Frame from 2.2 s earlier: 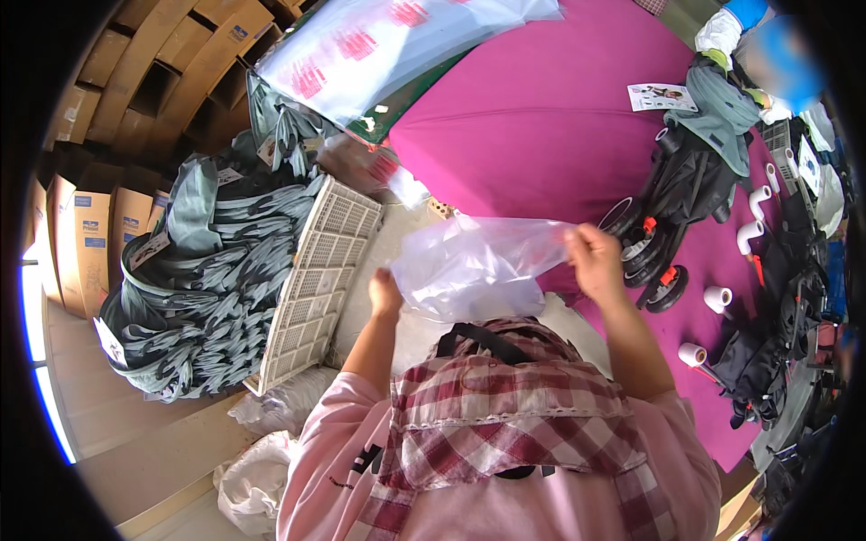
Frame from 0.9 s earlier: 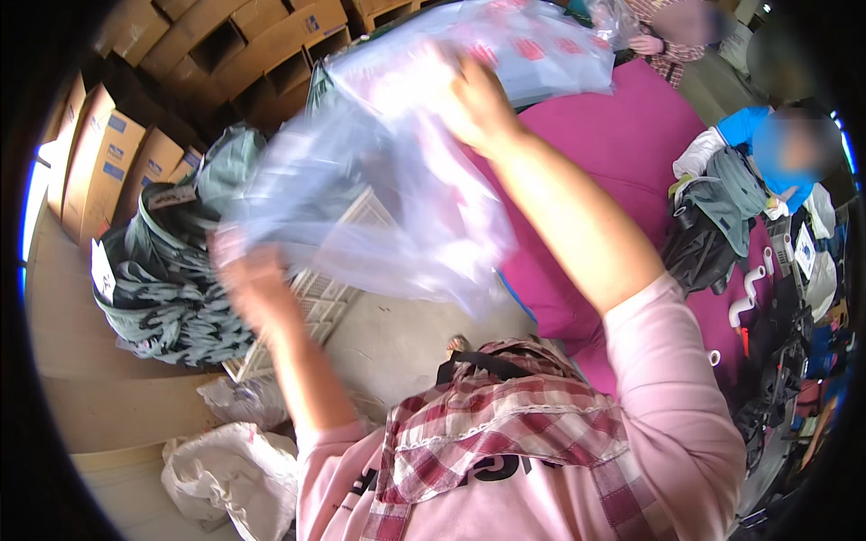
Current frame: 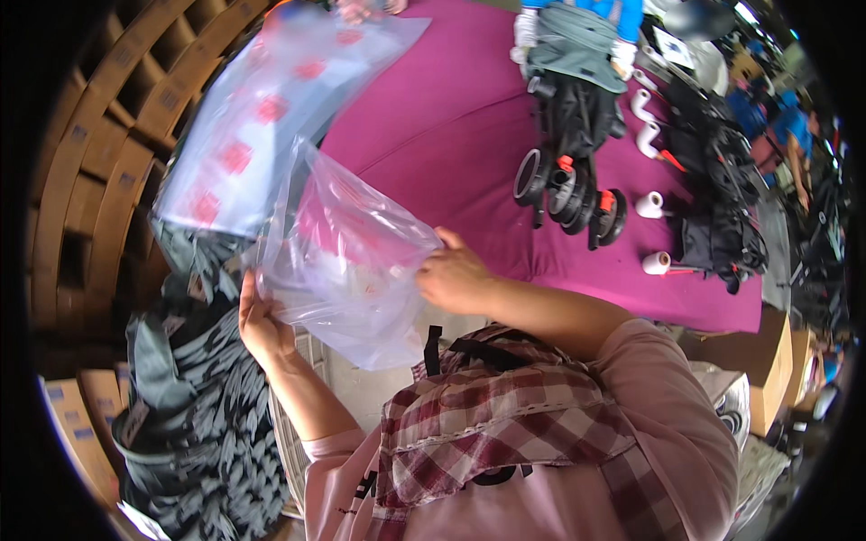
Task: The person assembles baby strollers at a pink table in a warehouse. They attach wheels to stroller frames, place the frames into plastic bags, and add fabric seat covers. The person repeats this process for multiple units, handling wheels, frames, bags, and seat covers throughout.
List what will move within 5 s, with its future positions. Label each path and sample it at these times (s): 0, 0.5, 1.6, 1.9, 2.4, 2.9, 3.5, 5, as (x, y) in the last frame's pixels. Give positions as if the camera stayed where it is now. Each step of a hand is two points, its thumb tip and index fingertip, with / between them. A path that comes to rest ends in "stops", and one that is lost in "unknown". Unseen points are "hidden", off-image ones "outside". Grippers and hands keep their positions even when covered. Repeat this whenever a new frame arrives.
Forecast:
clear plastic bag: (349, 264) (505, 242) (514, 150) (472, 108) stops
black folded stroller frame: (714, 243) (714, 243) (714, 243) (714, 243) (714, 243) (714, 243) (709, 249) (648, 201)
left hand: (272, 295)/(258, 262) (487, 143)/(477, 118) (503, 64)/(496, 63) (523, 33)/(523, 20) (539, 46)/(540, 41) (730, 187)/(733, 176) (685, 216)/(691, 209) (498, 182)/(480, 171)
right hand: (425, 313)/(433, 293) (596, 274)/(590, 268) (589, 156)/(567, 172) (616, 126)/(613, 136) (669, 127)/(671, 132) (733, 254)/(737, 254) (670, 254)/(671, 257) (648, 270)/(660, 274)

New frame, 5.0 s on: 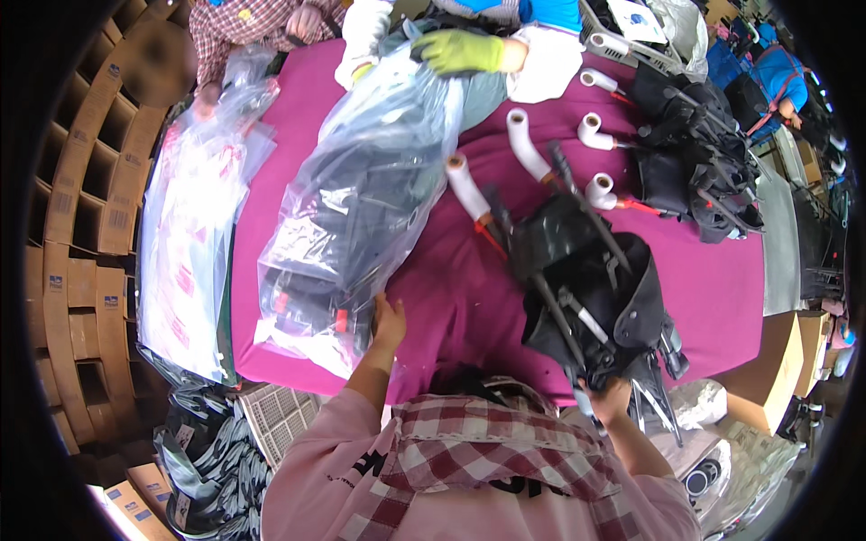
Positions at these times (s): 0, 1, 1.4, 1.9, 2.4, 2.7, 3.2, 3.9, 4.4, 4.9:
grey-green fabric stroller canopy: hidden (189, 489) (189, 489) (192, 493) (115, 466) (126, 362) (463, 320) (391, 334) (376, 357) (496, 500)
left hand: (400, 297)/(380, 286) (272, 426)/(249, 428) (225, 477)/(221, 495) (219, 519)/(227, 531) (148, 466)/(143, 473) (182, 439)/(161, 436) (344, 379)/(336, 351) (330, 394)/(313, 374) (321, 398)/(332, 382) (349, 365)/(336, 314)
right hand: (580, 382)/(598, 380) (402, 392)/(403, 390) (265, 421)/(266, 418) (239, 433)/(238, 431) (228, 411)/(228, 406) (316, 368)/(283, 329) (558, 360)/(524, 339) (440, 318)/(482, 296) (470, 444)/(489, 413) outside/(609, 521)

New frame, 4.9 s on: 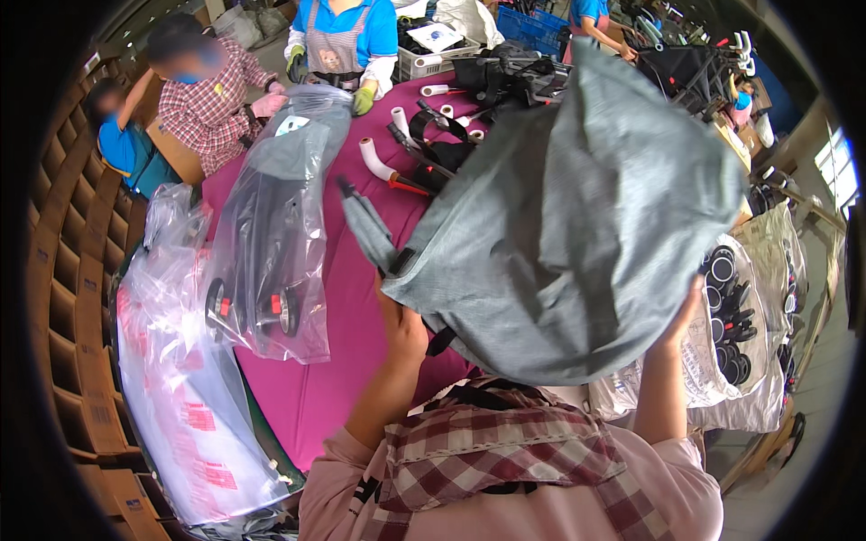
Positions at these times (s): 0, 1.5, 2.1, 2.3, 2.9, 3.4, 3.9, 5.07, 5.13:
black folded stroller frame: (440, 156) (440, 156) (529, 204) (516, 205) (496, 224) (496, 224) (496, 224) (460, 191) (456, 193)
grey-green fabric stroller canopy: (568, 237) (466, 169) (386, 116) stops
black stroller wheel set: hidden hidden hidden hidden (723, 362) (712, 369) (708, 244) (521, 264) (517, 271)
left hand: (410, 289)/(378, 260) (441, 156)/(426, 143) (491, 241)/(489, 231) (572, 251)/(574, 242) (615, 328)/(610, 320) (611, 331)/(604, 326) (653, 296)/(662, 265) (502, 308)/(469, 304) (500, 307)/(465, 301)
right hand: (693, 280)/(664, 257) (515, 128)/(515, 120) (617, 264)/(624, 290) (578, 286)/(582, 300) (716, 346)/(724, 347) (701, 374)/(706, 368) (712, 259)/(711, 248) (557, 251)/(554, 231) (555, 273)/(552, 261)

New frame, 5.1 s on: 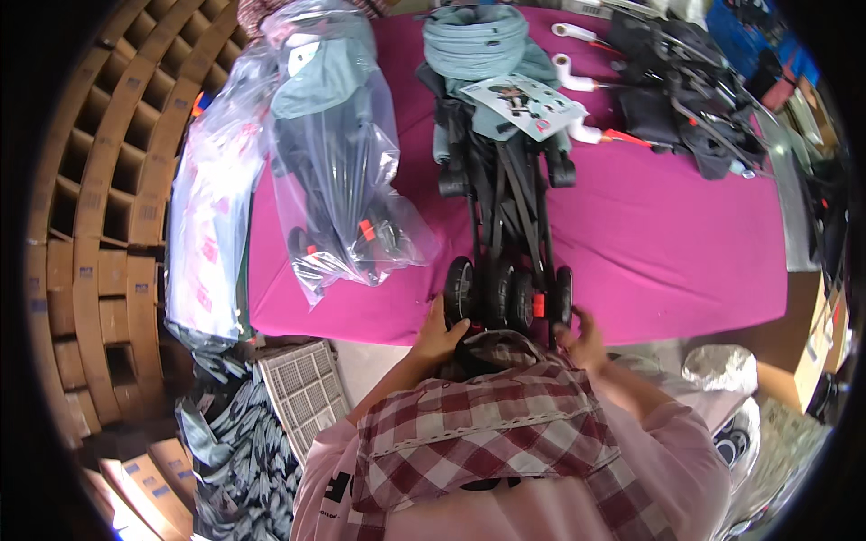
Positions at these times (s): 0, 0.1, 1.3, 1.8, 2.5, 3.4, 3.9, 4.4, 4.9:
black folded stroller frame: (503, 169) (502, 169) (455, 148) stops
black stroller wheel set: (509, 295) (507, 296) (419, 289) (444, 280) (439, 291) stops
clear plastic bag: (214, 216) (214, 216) (214, 216) (179, 234) (245, 291) (245, 279) (225, 356) (256, 397) (323, 376)
left hand: (464, 320)/(442, 292) (463, 319)/(439, 288) (243, 268)/(228, 256) (242, 273)/(238, 269) (317, 371)/(318, 366) (270, 288)/(266, 280) (263, 391)/(254, 386) (259, 395)/(238, 379) (321, 416)/(321, 402)
right hand: (566, 307)/(584, 282) (553, 324)/(567, 306) (442, 282)/(446, 254) (470, 277)/(475, 256) (347, 227)/(337, 218) (432, 244)/(424, 233) (267, 316)/(261, 309) (256, 339)/(253, 335) (344, 285)/(342, 273)

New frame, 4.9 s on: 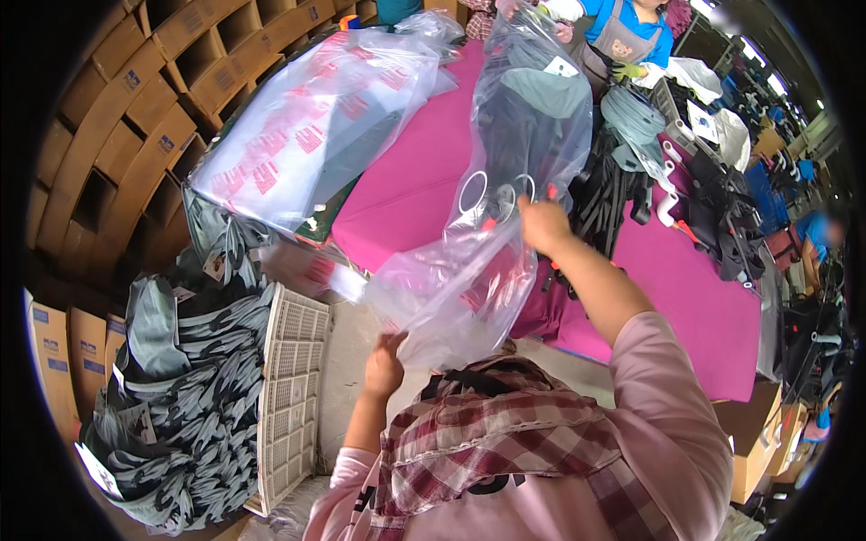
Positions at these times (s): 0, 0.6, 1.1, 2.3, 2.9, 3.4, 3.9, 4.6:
clear plastic bag: (453, 298) (320, 281) (492, 294) (492, 294) (502, 301) (439, 387) (336, 407) (309, 382)
left hand: (391, 353)/(405, 334) (388, 382)/(376, 378) (541, 260)/(540, 245) (574, 273)/(557, 236) (468, 272)/(477, 254) (403, 471)/(409, 451) (344, 498)/(334, 468) (341, 465)/(337, 461)
right hand: (530, 221)/(529, 213) (485, 356)/(477, 358) (609, 310)/(619, 293) (590, 282)/(596, 290) (618, 205)/(613, 200) (418, 319)/(410, 311) (354, 394)/(336, 389) (374, 368)/(342, 359)

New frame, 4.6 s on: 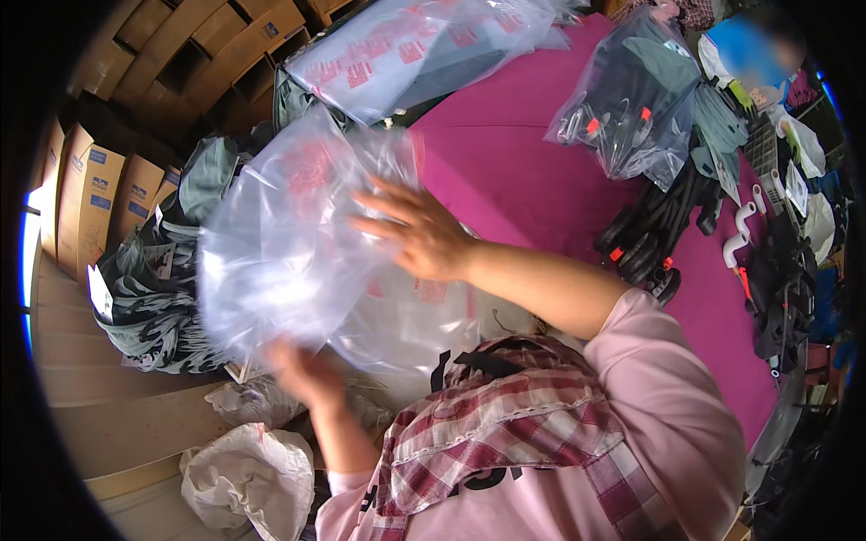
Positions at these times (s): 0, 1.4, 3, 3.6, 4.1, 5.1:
black folded stroller frame: (683, 189) (683, 189) (676, 155) (667, 158) stops
black stroller wheel set: (640, 257) (640, 257) (608, 215) stops
clear plastic bag: (325, 250) (459, 215) (492, 193) (453, 212) (415, 188) (403, 187)
left hand: (317, 335)/(315, 332) (393, 230)/(370, 177) (540, 210)/(539, 194) (344, 259)/(360, 248) (341, 225)/(343, 202) (307, 229)/(291, 198)
right hand: (383, 244)/(355, 222) (510, 295)/(516, 277) (598, 297)/(609, 294) (419, 127)/(421, 123) (423, 133)/(442, 81) (468, 241)/(470, 231)

